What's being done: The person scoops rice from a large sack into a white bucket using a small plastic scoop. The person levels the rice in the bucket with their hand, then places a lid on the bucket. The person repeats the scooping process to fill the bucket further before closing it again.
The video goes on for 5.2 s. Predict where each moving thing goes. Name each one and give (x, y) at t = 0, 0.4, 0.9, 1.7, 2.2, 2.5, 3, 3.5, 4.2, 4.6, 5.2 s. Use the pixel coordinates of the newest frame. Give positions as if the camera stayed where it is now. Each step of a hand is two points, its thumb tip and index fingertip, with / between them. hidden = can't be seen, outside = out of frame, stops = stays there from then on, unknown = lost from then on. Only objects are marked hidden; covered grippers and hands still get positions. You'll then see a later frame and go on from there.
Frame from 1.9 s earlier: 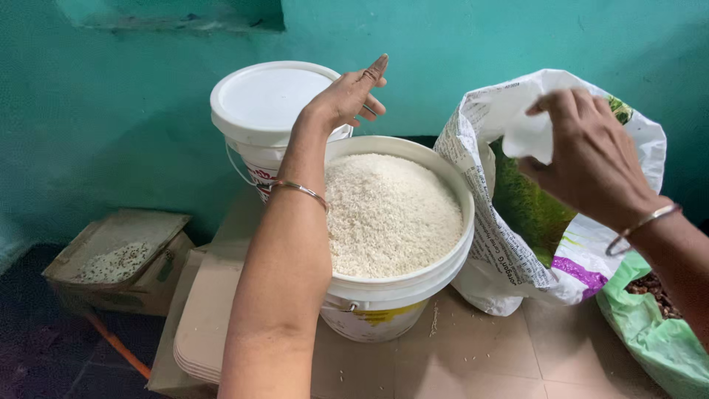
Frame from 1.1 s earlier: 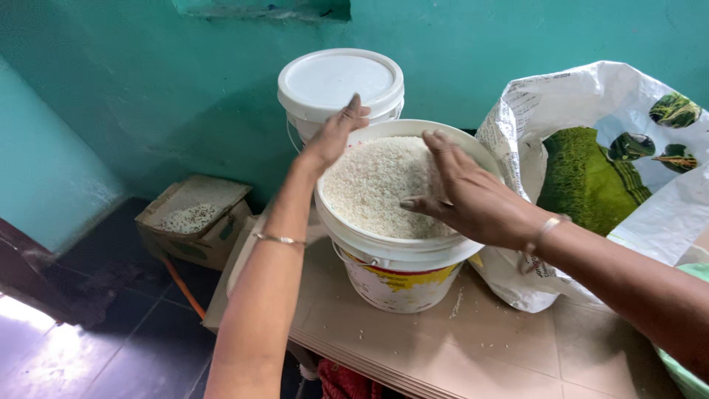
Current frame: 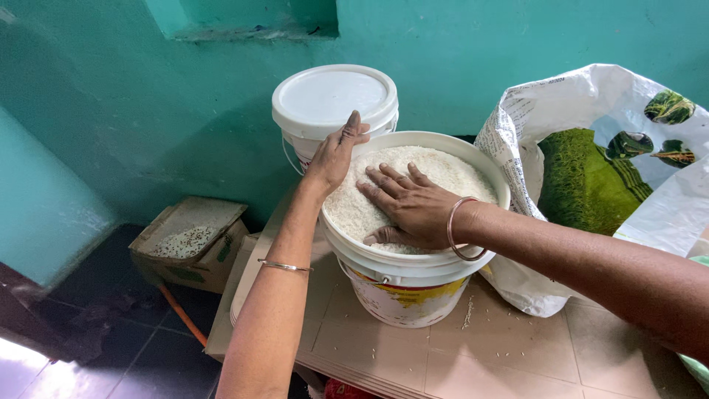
left hand: (352, 114)/(366, 128) (352, 115)/(367, 128) (355, 114)/(362, 126) (356, 112)/(367, 128) (356, 111)/(366, 128) (355, 112)/(366, 129) (358, 118)/(365, 136) (387, 163)/(383, 140) (374, 173)/(387, 157) (379, 186)/(391, 149) (406, 155)/(405, 142)
right hand: (370, 239)/(360, 181) (362, 211)/(359, 161) (393, 200)/(408, 153) (369, 206)/(371, 158) (419, 223)/(426, 165) (390, 237)/(391, 175) (361, 223)/(371, 170) (389, 176)/(410, 143) (379, 227)/(375, 175) (385, 251)/(377, 197) (428, 126)/(432, 99)

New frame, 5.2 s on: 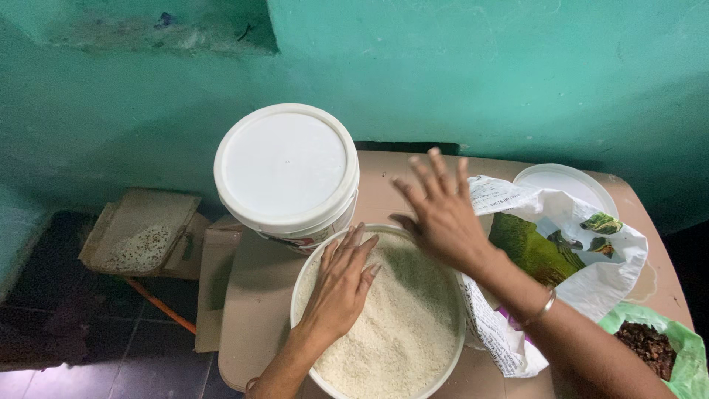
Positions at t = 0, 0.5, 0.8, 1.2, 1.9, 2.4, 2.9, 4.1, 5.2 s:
white round bucket lid: (565, 188) (565, 188) (565, 188) (585, 206) (585, 212) (581, 127) (554, 145) (360, 296) (370, 303)
white printed rice sack: (548, 266) (543, 275) (558, 270) (554, 272) (540, 288) (546, 304) (534, 267) stops
left hand: (376, 269)/(373, 238) (441, 241)/(433, 214) (478, 243)/(468, 219) (500, 289)/(476, 236) (471, 310)/(444, 248) (486, 308)/(447, 255) (492, 369)/(482, 345) (305, 330)/(282, 304) (302, 324)/(284, 298)
right hand: (395, 219)/(398, 181) (475, 280)/(489, 260) (477, 287)/(489, 272) (511, 181)/(519, 179) (509, 212)/(521, 213) (542, 158)/(557, 162) (585, 173)/(594, 166) (433, 273)/(439, 253) (438, 274)/(436, 258)

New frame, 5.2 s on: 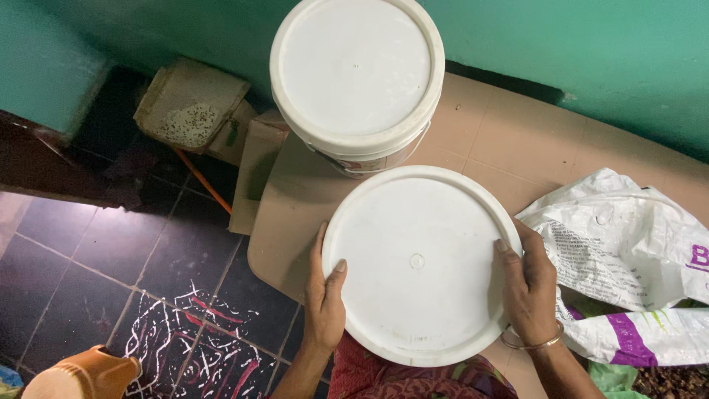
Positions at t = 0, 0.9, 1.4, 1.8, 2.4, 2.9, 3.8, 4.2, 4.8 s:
white bucket with yellow label: (421, 275) (430, 271) (501, 210) (527, 155) (534, 152) stops
white bucket with red print: (359, 105) (359, 105) (359, 105) (359, 105) (359, 105) (330, 125) (366, 215) (368, 234) (371, 230)
white round bucket lid: (421, 265) (432, 267) (511, 199) (544, 138) (558, 126) stops
white round bucket lid: (356, 67) (356, 67) (356, 67) (356, 67) (356, 67) (326, 80) (368, 200) (370, 226) (367, 215)
left hand: (340, 265)/(324, 231) (344, 293)/(349, 278) (422, 210)/(404, 178) (458, 125)/(440, 105) (423, 206)/(391, 155) (264, 113)/(252, 105) (297, 223)/(290, 209) (302, 245)/(282, 222) (287, 215)/(279, 205)
right hand: (504, 247)/(505, 227) (512, 256)/(508, 235) (608, 179)/(591, 185) (646, 143)/(628, 157) (602, 168)/(665, 150) (375, 120)/(404, 100) (419, 266)/(447, 255) (414, 285)/(470, 242) (439, 274)/(467, 221)

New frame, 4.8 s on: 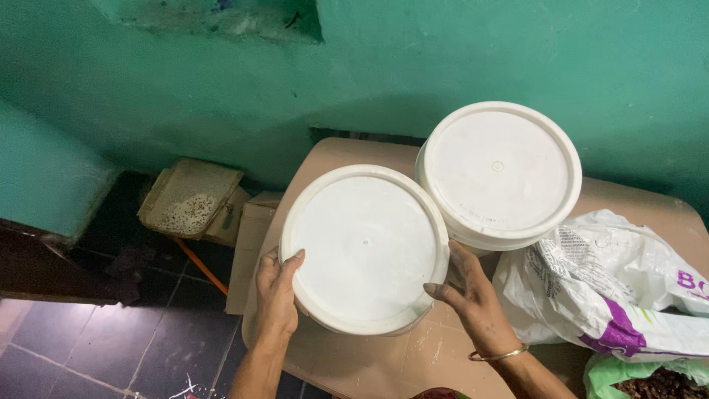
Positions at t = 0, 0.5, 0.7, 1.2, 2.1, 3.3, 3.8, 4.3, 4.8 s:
white bucket with yellow label: (491, 188) (491, 188) (491, 188) (491, 188) (491, 188) (491, 188) (479, 216) (468, 197) (471, 183)
white round bucket lid: (364, 246) (368, 229) (372, 227) (377, 223) (392, 172) (515, 137) (508, 133) (508, 124) (505, 118)
left hand: (298, 250)/(290, 245) (327, 265)/(288, 236) (328, 238)/(289, 197) (330, 219)/(307, 167) (320, 186)/(316, 163) (461, 160)/(415, 125) (452, 159)/(413, 124) (448, 107)/(431, 86) (306, 186)/(303, 191)
right hand: (428, 288)/(449, 247) (439, 278)/(453, 244) (440, 275)/(457, 246) (445, 272)/(460, 245) (500, 243)/(507, 219) (459, 280)/(474, 266) (466, 254)/(478, 240) (443, 242)/(457, 223) (441, 268)/(432, 287)

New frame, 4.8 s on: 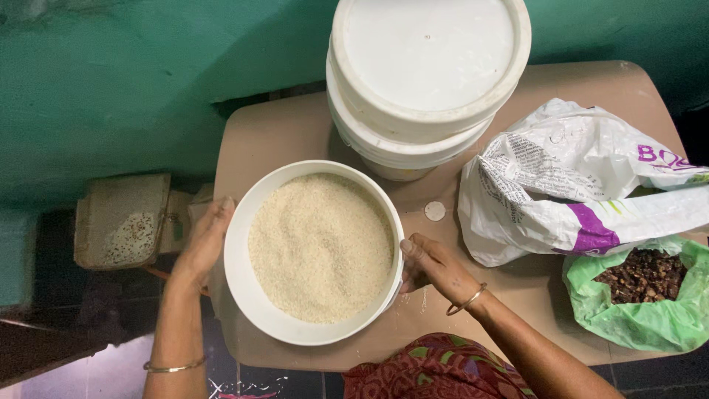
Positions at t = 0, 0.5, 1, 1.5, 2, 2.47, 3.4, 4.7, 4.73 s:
white bucket with red print: (315, 253) (329, 258) (382, 274) (394, 268) stops
white printed rice sack: (571, 186) (571, 186) (571, 186) (591, 200) (586, 218) (608, 211) (632, 189) (595, 178) (593, 177)
left hand: (224, 199)/(231, 200) (248, 229)/(262, 210) (325, 227)/(304, 205) (545, 217)/(566, 187) (526, 122)/(538, 105) (539, 152)/(572, 107) (611, 162)/(647, 148) (463, 179)/(476, 172) (460, 181)/(474, 173)
right hand: (406, 242)/(405, 261) (406, 265)/(414, 262) (508, 268)/(508, 266) (497, 282)/(512, 263) (512, 323)/(528, 288) (515, 229)/(518, 216) (546, 203)/(554, 196) (482, 190)/(480, 185) (480, 191)/(477, 187)

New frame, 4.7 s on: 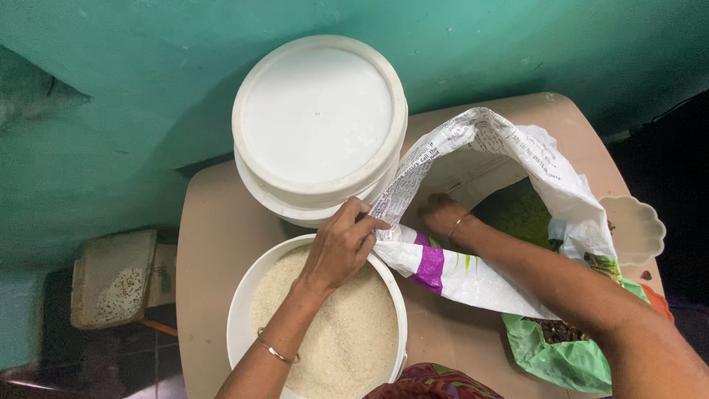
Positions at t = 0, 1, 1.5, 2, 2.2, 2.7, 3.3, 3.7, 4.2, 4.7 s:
white printed rice sack: (493, 216) (490, 224) (487, 228) (496, 233) (497, 223) (492, 220) (490, 228) (492, 236) (492, 231) (494, 244)
small translucent plastic scoop: hidden (462, 213) (374, 319) (363, 349) (432, 290) (435, 256) (437, 230) (438, 218) (434, 263) (353, 342)
left hand: (374, 234)/(385, 226) (377, 218)/(397, 208) (382, 219)/(398, 207) (376, 238)/(387, 232) (377, 241)/(385, 237) (376, 237)/(384, 231) (378, 238)/(390, 233) (380, 237)/(392, 232) (383, 230)/(394, 226) (383, 230)/(395, 226)
right hand: (429, 219)/(427, 214) (475, 236)/(479, 220) (377, 308)/(385, 309) (362, 374)/(386, 336) (440, 312)/(456, 286) (429, 200)/(439, 181) (411, 234)/(402, 225) (447, 238)/(452, 231) (448, 300)/(441, 267) (353, 306)/(358, 339)

